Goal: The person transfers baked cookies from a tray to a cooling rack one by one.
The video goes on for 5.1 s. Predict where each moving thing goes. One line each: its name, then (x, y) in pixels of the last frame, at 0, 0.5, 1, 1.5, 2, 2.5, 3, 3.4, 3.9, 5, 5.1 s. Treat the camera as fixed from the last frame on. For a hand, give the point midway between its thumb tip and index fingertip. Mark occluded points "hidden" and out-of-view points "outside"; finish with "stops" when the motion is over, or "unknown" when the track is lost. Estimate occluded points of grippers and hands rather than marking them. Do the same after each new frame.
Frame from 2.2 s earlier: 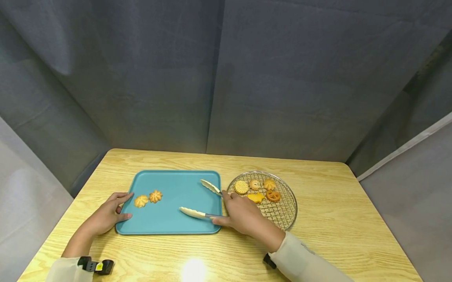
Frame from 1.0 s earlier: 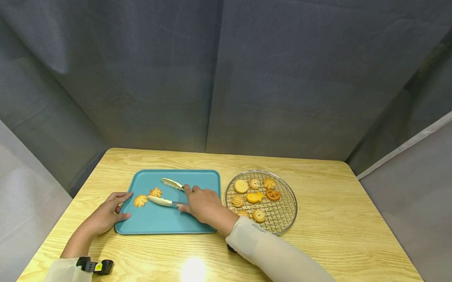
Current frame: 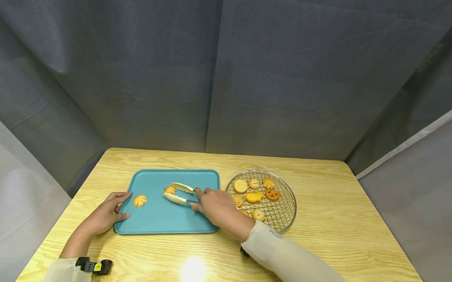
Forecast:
metal tongs with cream tips: (191, 197) (202, 203) (216, 211) (235, 212) (262, 214) (289, 216) (293, 220) (294, 218) (281, 215) (242, 210) (239, 210)
browned swirl cookie: (170, 191) (181, 197) (193, 203) (210, 201) (238, 199) (264, 200) (269, 207) stops
right hand: (201, 196) (213, 203) (227, 211) (246, 214) (272, 217) (296, 220) (301, 224) (302, 221) (289, 219) (252, 212) (249, 211)

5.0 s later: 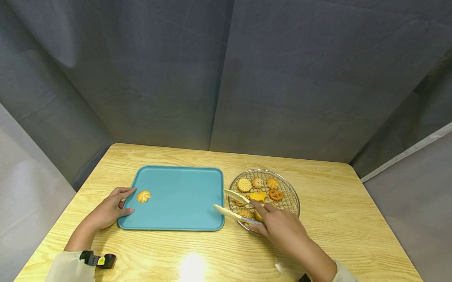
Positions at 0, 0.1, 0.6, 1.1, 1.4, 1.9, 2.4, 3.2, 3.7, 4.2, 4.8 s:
metal tongs with cream tips: (245, 210) (242, 210) (224, 209) (208, 208) (195, 205) (174, 202) (165, 199) (171, 197) (175, 198) (181, 199) (189, 200)
pale golden swirl cookie: (143, 197) (143, 197) (143, 197) (143, 197) (143, 197) (143, 197) (145, 194) (150, 192) (154, 193) (160, 193) (168, 194)
right hand: (256, 212) (253, 211) (235, 209) (219, 206) (206, 203) (186, 201) (177, 199) (182, 197) (187, 198) (192, 198) (200, 200)

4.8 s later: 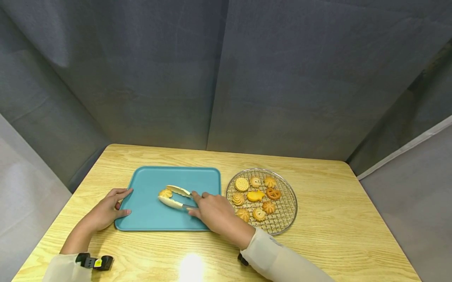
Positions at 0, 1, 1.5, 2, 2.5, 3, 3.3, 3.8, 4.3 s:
metal tongs with cream tips: (186, 201) (201, 205) (207, 208) (214, 211) (227, 213) (239, 217) (249, 219) (268, 224) (287, 225)
pale golden swirl cookie: (165, 194) (178, 197) (184, 199) (190, 201) (202, 202) (214, 204) (223, 205) (241, 205) (261, 204)
right hand: (198, 200) (212, 205) (219, 207) (226, 210) (237, 214) (249, 219) (258, 221) (276, 225) (293, 227)

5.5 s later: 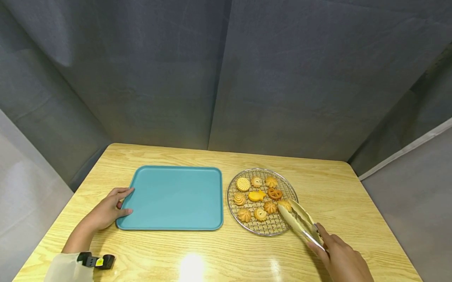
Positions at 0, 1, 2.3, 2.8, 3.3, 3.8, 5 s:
metal tongs with cream tips: (309, 230) (310, 230) (319, 219) (322, 214) (321, 207) (321, 200) (316, 198)
right hand: (315, 229) (316, 230) (326, 223) (328, 221) (330, 214) (329, 207) (325, 205)

